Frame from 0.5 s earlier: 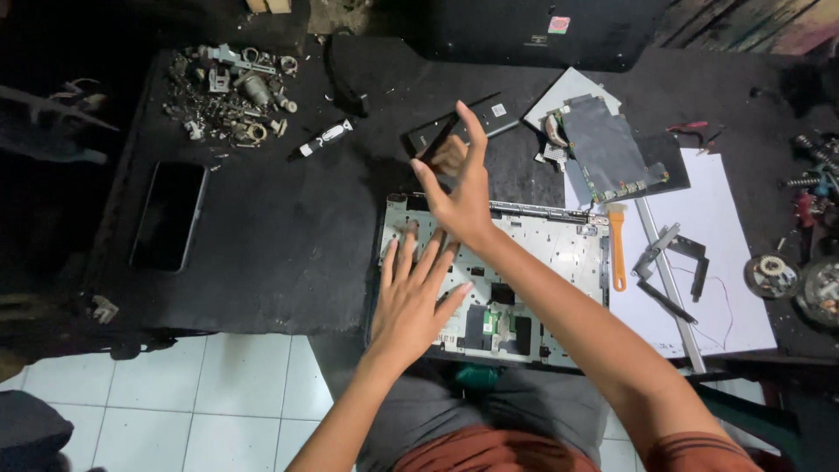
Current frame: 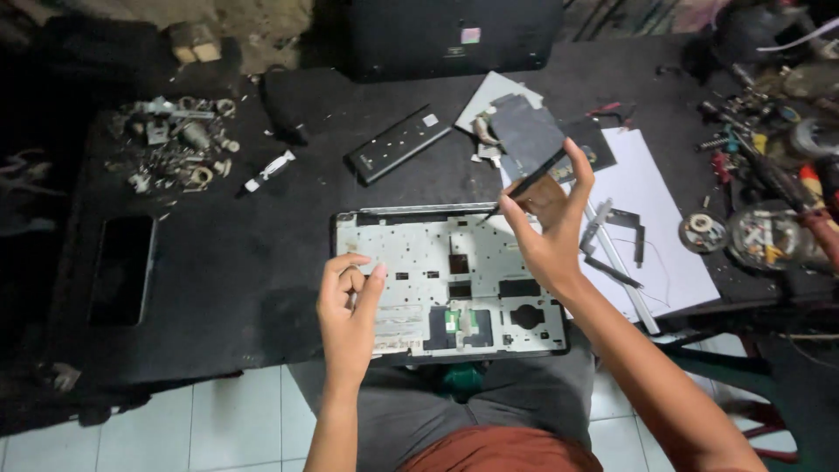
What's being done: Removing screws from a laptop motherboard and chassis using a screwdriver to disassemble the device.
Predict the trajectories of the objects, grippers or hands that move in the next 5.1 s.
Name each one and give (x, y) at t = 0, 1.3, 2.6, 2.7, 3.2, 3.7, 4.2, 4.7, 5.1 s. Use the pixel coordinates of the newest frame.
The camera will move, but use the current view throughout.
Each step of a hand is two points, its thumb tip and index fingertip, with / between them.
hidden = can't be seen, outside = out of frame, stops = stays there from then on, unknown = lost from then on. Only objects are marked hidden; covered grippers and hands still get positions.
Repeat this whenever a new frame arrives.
black precision screwdriver: (527, 182) (570, 214) (573, 209) (575, 210) (580, 213) (578, 217) (577, 218) (580, 219) (628, 201)
laptop chassis with silver metal plate: (448, 285) (448, 285) (448, 285) (448, 285) (448, 285) (442, 287) (442, 290) (443, 296) (443, 301)
left hand: (383, 270)/(372, 264) (462, 259)/(431, 295) (413, 134)/(416, 132) (412, 135)/(417, 129) (492, 296)/(477, 250) (487, 304)/(478, 255) (488, 308)/(477, 259) unknown
right hand: (503, 199)/(573, 138) (554, 220)/(613, 180) (561, 215)/(616, 176) (562, 214)/(617, 175) (580, 213)/(595, 183) (589, 208)/(584, 186) (587, 208)/(581, 186) (585, 211)/(576, 191) (620, 216)/(640, 178)

